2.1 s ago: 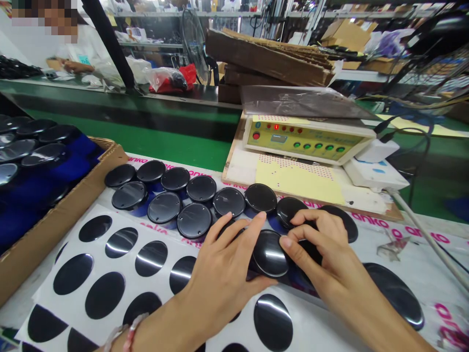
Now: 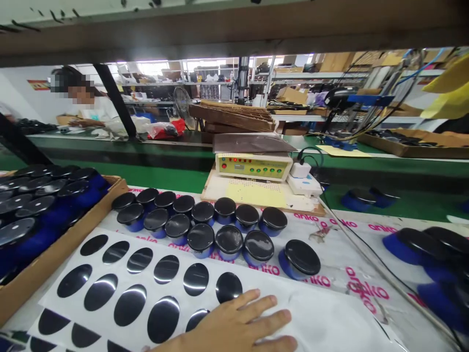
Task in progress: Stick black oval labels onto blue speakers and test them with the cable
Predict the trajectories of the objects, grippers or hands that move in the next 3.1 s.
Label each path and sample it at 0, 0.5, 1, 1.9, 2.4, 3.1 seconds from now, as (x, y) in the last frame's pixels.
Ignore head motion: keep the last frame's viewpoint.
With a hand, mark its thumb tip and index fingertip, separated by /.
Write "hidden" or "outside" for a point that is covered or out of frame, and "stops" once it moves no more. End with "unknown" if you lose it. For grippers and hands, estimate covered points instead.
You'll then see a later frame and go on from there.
white label backing sheet: (187, 298) (183, 299) (180, 262) (178, 252) stops
black oval label: hidden hidden (261, 183) (225, 206) stops
left hand: outside/(294, 342) (272, 347)/(282, 325) (224, 218)/(223, 191) (223, 221)/(218, 184) stops

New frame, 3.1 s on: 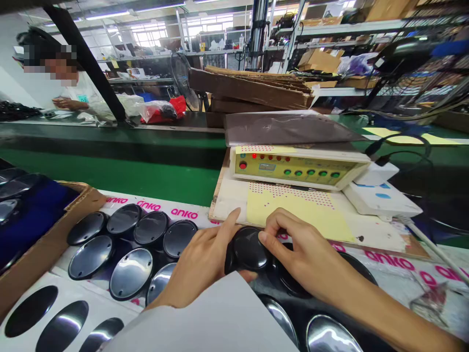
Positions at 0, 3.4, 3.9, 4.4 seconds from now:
white label backing sheet: (176, 327) outside outside outside
left hand: (245, 265)/(240, 208) outside outside outside

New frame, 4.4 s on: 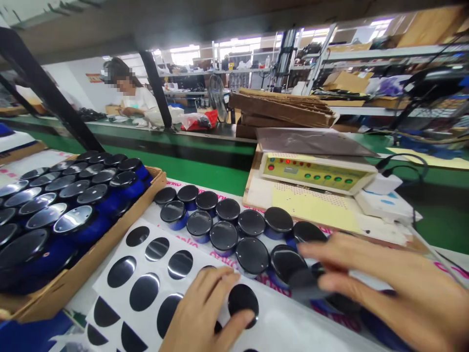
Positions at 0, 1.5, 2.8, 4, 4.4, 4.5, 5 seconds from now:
white label backing sheet: (198, 298) (188, 284) (188, 284) (200, 304) (198, 299) stops
black oval label: (308, 285) (254, 259) (251, 257) stops
black oval label: (243, 304) (243, 304) (243, 304) hidden (299, 222) (266, 213) (252, 222)
left hand: (240, 308)/(238, 273) (257, 273)/(245, 241) (259, 271)/(245, 240) (260, 272)/(270, 253) (262, 267)/(248, 217) (253, 248)/(237, 203) (249, 244)/(235, 201)
right hand: (304, 264)/(297, 249) (258, 239)/(266, 253) (258, 239)/(265, 249) unknown

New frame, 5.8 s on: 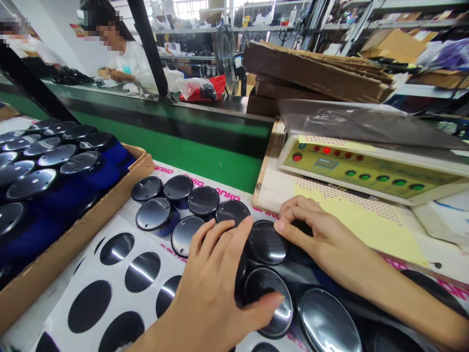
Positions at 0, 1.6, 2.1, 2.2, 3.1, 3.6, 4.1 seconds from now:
white label backing sheet: (150, 303) outside outside outside (152, 342) stops
left hand: (265, 282)/(251, 222) (192, 341)/(195, 287) (175, 316)/(184, 279) (168, 347)/(193, 317) (227, 286)/(208, 221) (228, 282)/(214, 224) (226, 281)/(213, 226)

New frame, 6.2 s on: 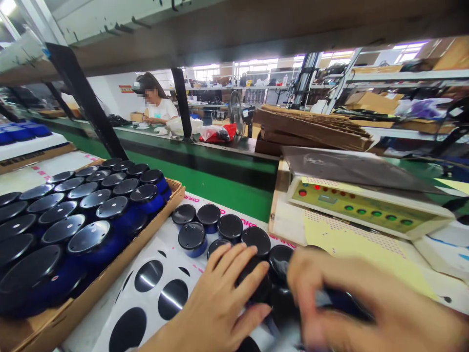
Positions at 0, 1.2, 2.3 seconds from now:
white label backing sheet: (176, 318) (166, 290) (166, 290)
black oval label: (287, 330) (254, 240) (252, 242)
left hand: (262, 302)/(267, 265) (259, 302)/(259, 259) (264, 301)/(254, 251)
right hand: (291, 317)/(295, 320) (256, 223)/(265, 236) (260, 228)/(264, 239)

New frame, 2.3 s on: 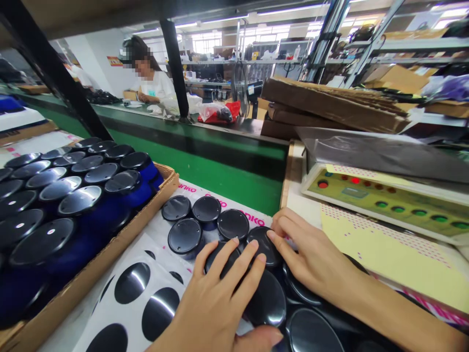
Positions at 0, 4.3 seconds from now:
white label backing sheet: (150, 308) outside
left hand: (279, 329)/(265, 258) outside/(197, 315)

